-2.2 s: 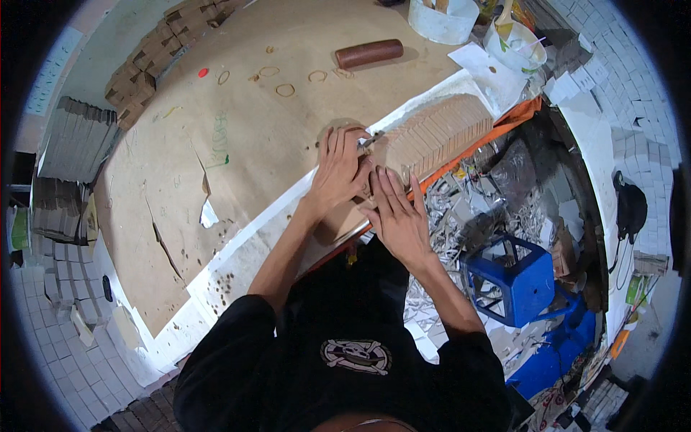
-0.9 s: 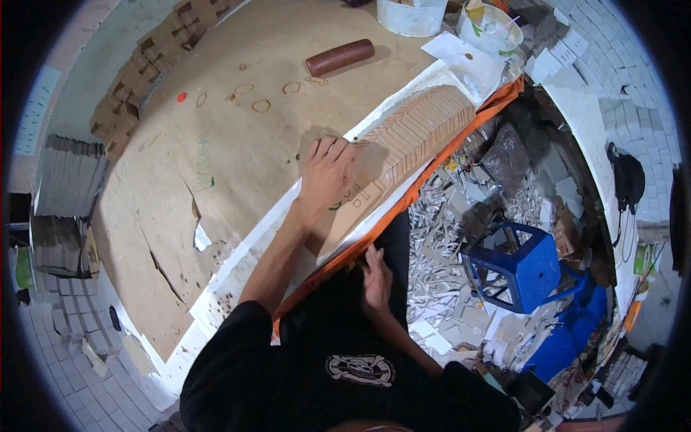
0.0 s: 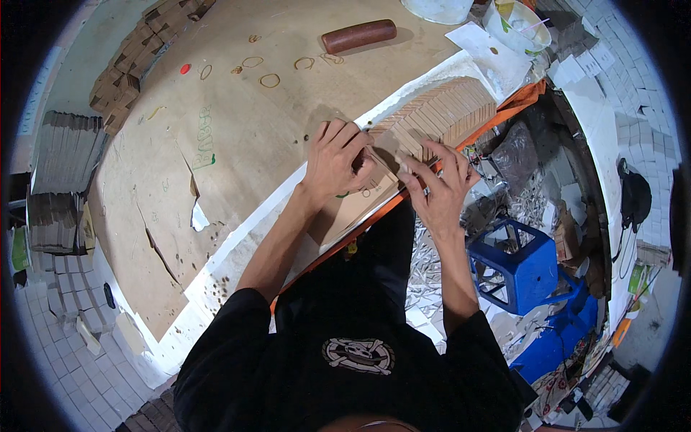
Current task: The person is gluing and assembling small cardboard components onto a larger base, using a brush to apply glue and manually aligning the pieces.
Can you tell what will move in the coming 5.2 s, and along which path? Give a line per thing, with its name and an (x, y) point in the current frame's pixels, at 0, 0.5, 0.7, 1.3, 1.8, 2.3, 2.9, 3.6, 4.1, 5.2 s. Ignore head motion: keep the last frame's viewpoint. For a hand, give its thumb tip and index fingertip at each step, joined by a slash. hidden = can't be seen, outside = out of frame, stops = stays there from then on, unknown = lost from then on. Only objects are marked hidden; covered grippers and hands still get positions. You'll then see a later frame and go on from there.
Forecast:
fanned stack of brown cardboard blanks: (391, 157) (386, 157) (389, 153) (390, 151) (393, 148) (395, 148) (397, 144) stops
left hand: (359, 156)/(366, 144) (359, 156)/(361, 142) (364, 154)/(364, 139) (364, 153)/(370, 134) (367, 152)/(370, 132) (369, 149)/(371, 130) (380, 142)/(371, 113) (373, 140)/(381, 132) (369, 140)/(374, 126) (381, 137)/(382, 124)
right hand: (398, 175)/(407, 156) (386, 188)/(395, 174) (386, 198)/(398, 182) (405, 172)/(407, 157) (395, 186)/(403, 175) (413, 164)/(417, 154) (394, 182)/(398, 172) (421, 163)/(425, 150) (404, 174)/(410, 163) (404, 176)/(413, 169)

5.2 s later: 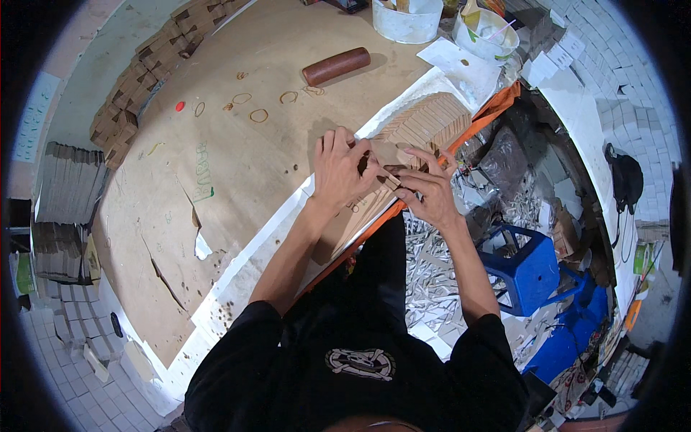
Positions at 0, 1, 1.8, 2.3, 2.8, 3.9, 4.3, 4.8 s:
left hand: (365, 160)/(365, 147) (364, 160)/(363, 150) (363, 163)/(365, 149) (366, 159)/(371, 143) (370, 159)/(373, 145) (364, 147)/(372, 133) (361, 155)/(370, 139) (375, 149)/(375, 140)
right hand: (390, 194)/(399, 186) (377, 200)/(382, 162) (397, 184)/(398, 166) (396, 167)/(395, 145) (389, 175)/(389, 150) (383, 199)/(386, 183) (377, 200)/(383, 185) (395, 179)/(404, 161)

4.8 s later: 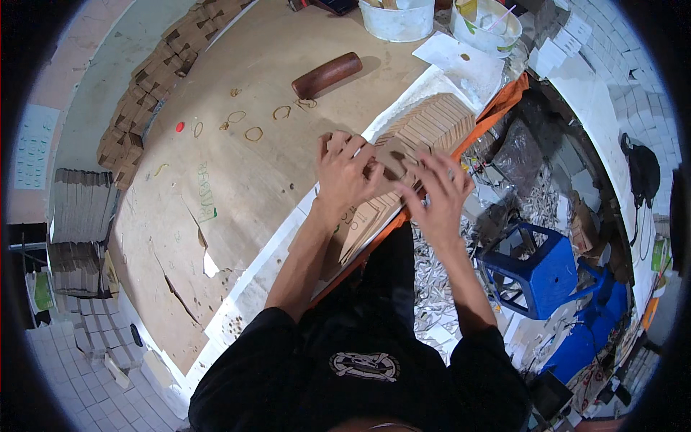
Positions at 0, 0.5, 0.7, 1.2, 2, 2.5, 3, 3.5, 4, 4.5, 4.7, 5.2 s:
fanned stack of brown cardboard blanks: (389, 175) (388, 174) (390, 175) (394, 173) (397, 171) (407, 170) (409, 168) (406, 167) (392, 184) (401, 182) (406, 173) (400, 168)
left hand: (372, 160)/(371, 151) (365, 159)/(369, 148) (364, 162)/(370, 149) (371, 154)/(374, 141) (381, 157)/(380, 139) (404, 154)/(394, 135) (407, 146)/(402, 130) (407, 139)/(395, 137) (406, 126)/(387, 116) (401, 156)/(396, 140) (393, 155)/(393, 131) (377, 157)/(382, 142)
right hand: (394, 192)/(402, 172) (399, 185)/(403, 171) (397, 197)/(402, 183) (416, 190)/(420, 182) (415, 201)/(416, 182) (436, 161)/(432, 146) (442, 158)/(436, 144) (412, 181)/(410, 157) (399, 178)/(405, 143) (382, 241)/(386, 214) (366, 253)/(369, 232) (413, 178)/(417, 155)

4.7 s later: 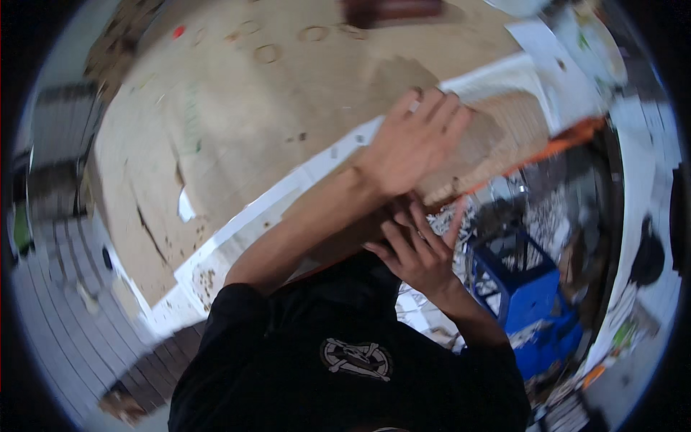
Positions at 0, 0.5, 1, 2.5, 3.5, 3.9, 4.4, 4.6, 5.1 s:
left hand: (444, 138)/(457, 112) (424, 134)/(438, 120) (430, 149)/(438, 128) (429, 138)/(445, 122) (428, 134)/(441, 117) (427, 134)/(447, 120) (427, 135)/(448, 120) (427, 135)/(446, 117) (436, 131)/(446, 110)
right hand: (372, 239)/(382, 215) (460, 179)/(476, 156) (440, 206)/(454, 183) (469, 187)/(472, 137) (473, 173)/(487, 156) (476, 169)/(483, 151) (472, 166)/(478, 153) (464, 186)/(471, 167) (477, 195)/(486, 179)

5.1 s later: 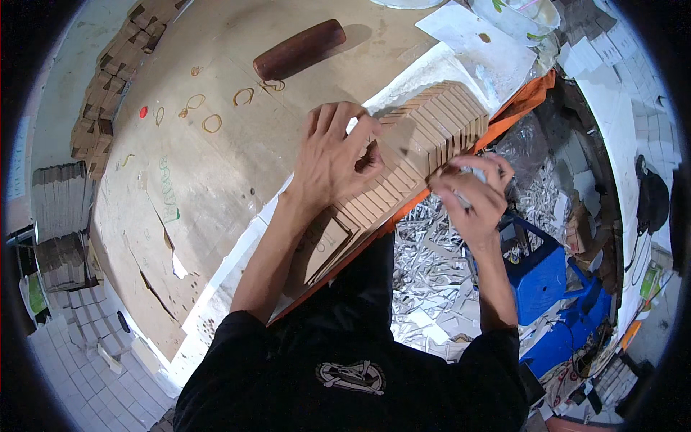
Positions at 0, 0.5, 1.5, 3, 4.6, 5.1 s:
left hand: (369, 151)/(370, 129) (363, 153)/(369, 135) (376, 151)/(371, 124) (370, 143)/(375, 128) (380, 135)/(385, 125) (386, 134)/(384, 117)
right hand: (425, 201)/(429, 182) (414, 179)/(415, 162) (416, 223)/(428, 193) (414, 183)/(416, 153) (420, 183)/(433, 145) (420, 196)/(427, 171)

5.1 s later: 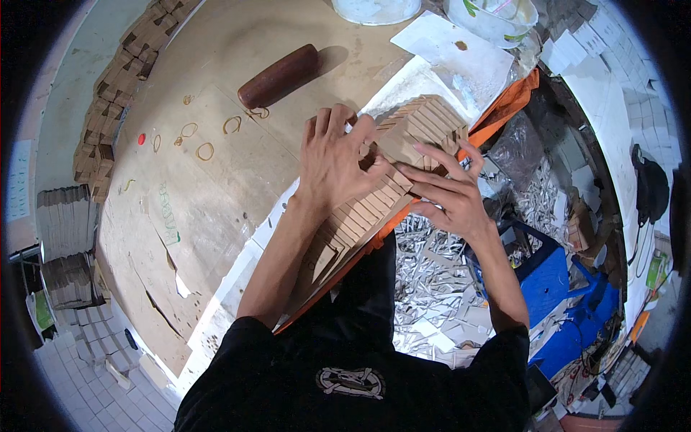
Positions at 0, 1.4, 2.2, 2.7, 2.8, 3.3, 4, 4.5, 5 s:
left hand: (368, 153)/(365, 136) (369, 148)/(372, 137) (365, 151)/(372, 132) (374, 152)/(379, 133) (372, 151)/(377, 131) (375, 156)/(374, 139) (369, 145)/(370, 128) (376, 142)/(369, 124) (386, 131)/(386, 113)
right hand: (405, 212)/(411, 186) (435, 214)/(404, 148) (418, 183)/(424, 152) (433, 190)/(408, 148) (438, 193)/(407, 140) (421, 224)/(411, 142) (403, 170)/(415, 141) (393, 162)/(393, 141) (323, 296)/(325, 259)

